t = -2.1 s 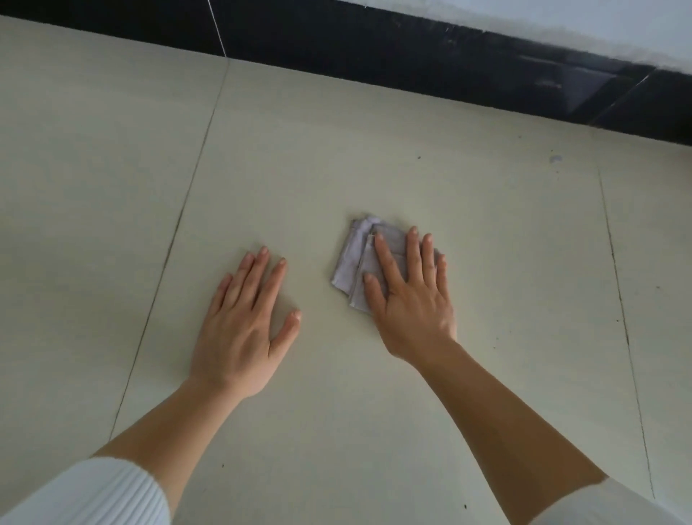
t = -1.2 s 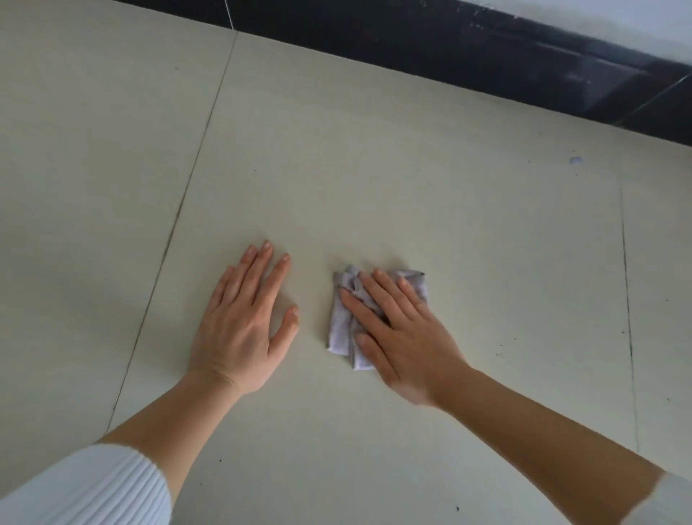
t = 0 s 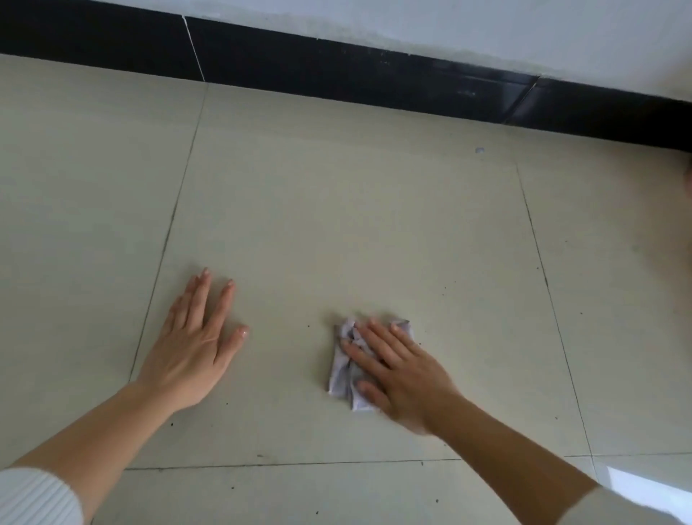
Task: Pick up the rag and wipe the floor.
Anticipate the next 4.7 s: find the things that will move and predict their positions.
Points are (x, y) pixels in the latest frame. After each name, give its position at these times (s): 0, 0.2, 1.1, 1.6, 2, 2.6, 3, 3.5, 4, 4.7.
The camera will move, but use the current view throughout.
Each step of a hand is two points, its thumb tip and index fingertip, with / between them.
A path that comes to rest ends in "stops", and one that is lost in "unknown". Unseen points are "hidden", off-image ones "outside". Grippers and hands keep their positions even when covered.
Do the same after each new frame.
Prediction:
small lavender-gray rag: (368, 360) (397, 264) (372, 256) (324, 360) (334, 283) (205, 429) (263, 390) (119, 511) (359, 460) outside
left hand: (240, 328)/(220, 279) (233, 336)/(208, 285) (234, 367)/(202, 312) (246, 373)/(203, 315) (191, 359)/(185, 300) (164, 354)/(151, 299) (154, 357)/(148, 303) (103, 420)/(101, 368) (86, 496)/(79, 425) (92, 495)/(79, 428)
right hand: (359, 377)/(351, 339) (381, 267)/(390, 235) (358, 262)/(363, 228) (307, 381)/(304, 333) (324, 285)/(336, 251) (180, 456)/(206, 403) (248, 410)/(274, 359) outside/(139, 468) (328, 451)/(367, 412) outside

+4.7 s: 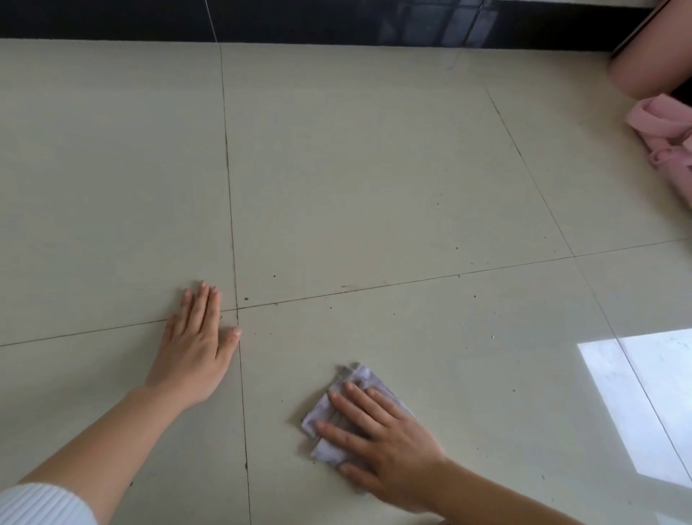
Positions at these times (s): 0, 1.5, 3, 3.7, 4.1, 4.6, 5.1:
small lavender-gray rag: (351, 418) (363, 359) (304, 246) (162, 407) (240, 230) (122, 363) (320, 199)
left hand: (234, 324)/(209, 285) (224, 338)/(201, 296) (108, 366)/(87, 324) (44, 360)/(9, 338) (43, 357)/(3, 336) (44, 356)/outside (85, 281)/(46, 252)
right hand: (341, 464)/(318, 417) (335, 382)/(336, 345) (286, 255)/(290, 221) (160, 436)/(130, 417) (217, 231)/(225, 200) (113, 396)/(100, 370) (301, 206)/(312, 182)

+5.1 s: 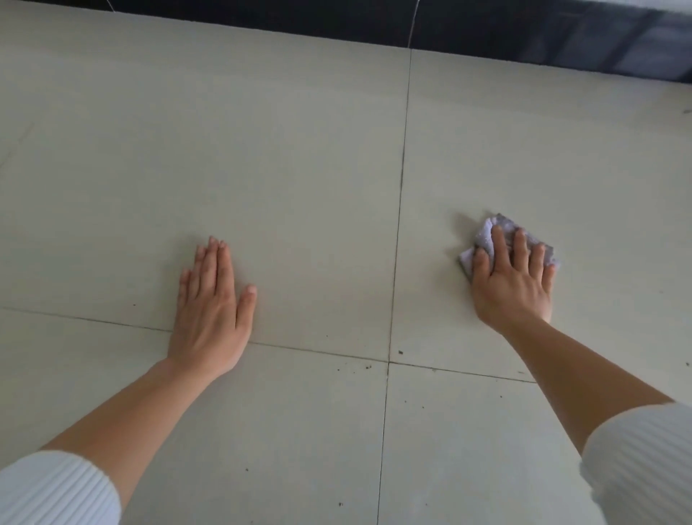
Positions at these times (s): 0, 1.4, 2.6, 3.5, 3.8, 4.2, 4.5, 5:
small lavender-gray rag: (506, 251) (480, 208) (372, 138) (353, 157) (439, 188) (253, 253) (167, 357) (316, 309)
left hand: (248, 286)/(219, 244) (295, 239)/(276, 208) (296, 241)/(275, 208) (294, 244)/(276, 213) (294, 244)/(276, 217) (191, 224)/(185, 196) (191, 239)/(183, 198) (183, 241)/(178, 193)
right hand: (481, 254)/(496, 227) (457, 208)/(470, 183) (351, 148)/(344, 125) (343, 171)/(331, 149) (414, 188)/(429, 168) (224, 268)/(229, 234) (137, 383)/(131, 341) (297, 310)/(315, 272)

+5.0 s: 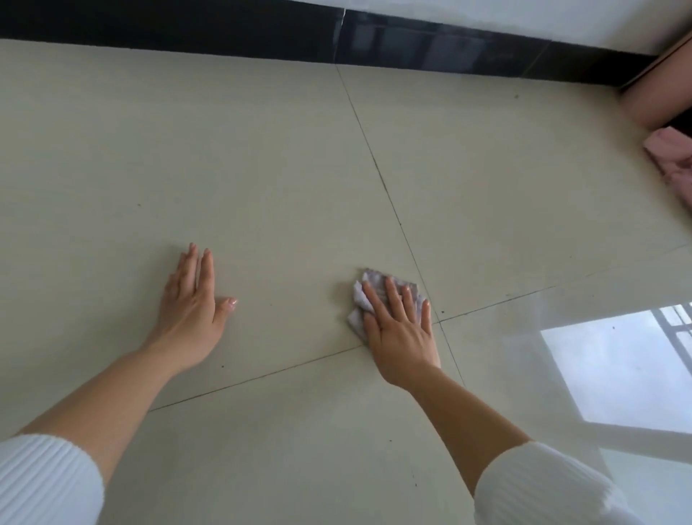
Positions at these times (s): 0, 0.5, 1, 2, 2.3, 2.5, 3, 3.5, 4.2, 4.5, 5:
small lavender-gray rag: (386, 305) (441, 336) (430, 366) (431, 347) (441, 319) (334, 335) (330, 321) (229, 333) (300, 209) (215, 232) (251, 178)
left hand: (229, 293)/(202, 247) (224, 375)/(196, 317) (201, 482)/(184, 412) (158, 433)/(114, 383) (158, 434)/(111, 386) (160, 437)/(112, 387) (133, 422)/(92, 378) (135, 427)/(94, 382) (83, 310)/(54, 278) stops
right hand: (371, 312)/(370, 277) (415, 338)/(423, 308) (412, 374)/(408, 338) (413, 351)/(417, 317) (418, 319)/(427, 292) (304, 352)/(300, 315) (314, 349)/(304, 311) (199, 368)/(188, 329) (276, 222)/(278, 196) (185, 260)/(184, 234) (235, 196)/(230, 179)

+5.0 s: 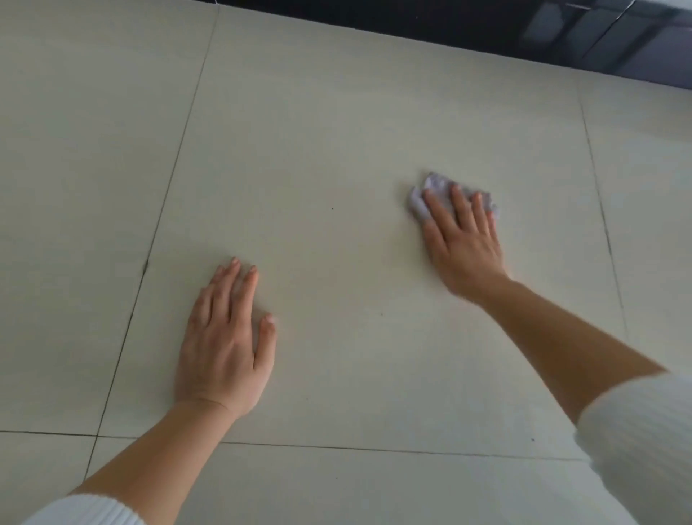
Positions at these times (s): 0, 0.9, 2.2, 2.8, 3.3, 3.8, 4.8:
small lavender-gray rag: (452, 203) (524, 182) (338, 316) (464, 350) (430, 516) outside (157, 508)
left hand: (264, 312)/(247, 270) (264, 315)/(247, 273) (267, 314)/(248, 271) (237, 419)/(214, 368) outside/(150, 474) outside/(125, 471) outside/(17, 477)
right hand: (431, 222)/(422, 196) (494, 166)/(511, 154) (316, 351)/(302, 312) (425, 365)/(431, 320) outside/(388, 494) outside/(402, 502) outside/(115, 487)

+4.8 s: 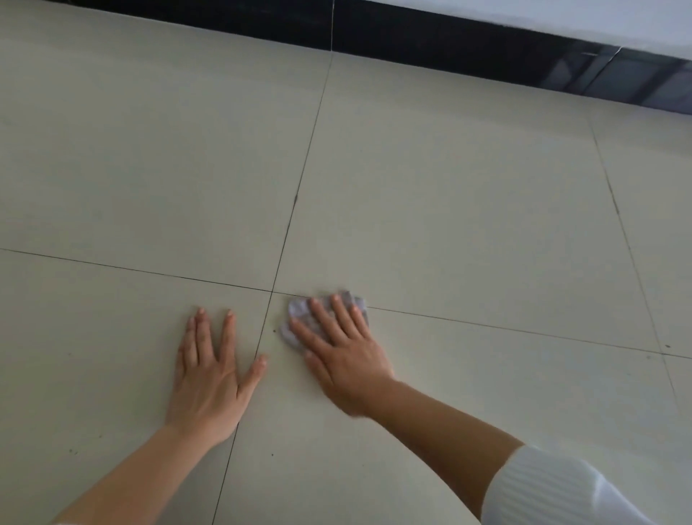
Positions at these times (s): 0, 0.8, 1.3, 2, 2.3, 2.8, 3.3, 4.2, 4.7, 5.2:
small lavender-gray rag: (323, 322) (350, 314) (331, 211) (401, 150) (314, 149) (386, 138) (302, 102) (295, 116) (368, 198) (256, 214)
left hand: (262, 350)/(224, 311) (232, 244)/(216, 223) (229, 235)/(217, 214) (228, 234)/(216, 215) (228, 237)/(216, 216) (243, 181)/(230, 165) (243, 180)/(231, 166) (245, 183)/(232, 168) (245, 185)/(234, 165) (226, 197)/(234, 162)
right hand: (306, 347)/(294, 311) (353, 339)/(336, 313) (311, 230)/(311, 203) (379, 154)/(392, 137) (295, 161)/(298, 143) (374, 147)/(372, 131) (284, 113)/(283, 92) (282, 130)/(275, 113) (353, 213)/(360, 190) (231, 219)/(247, 195)

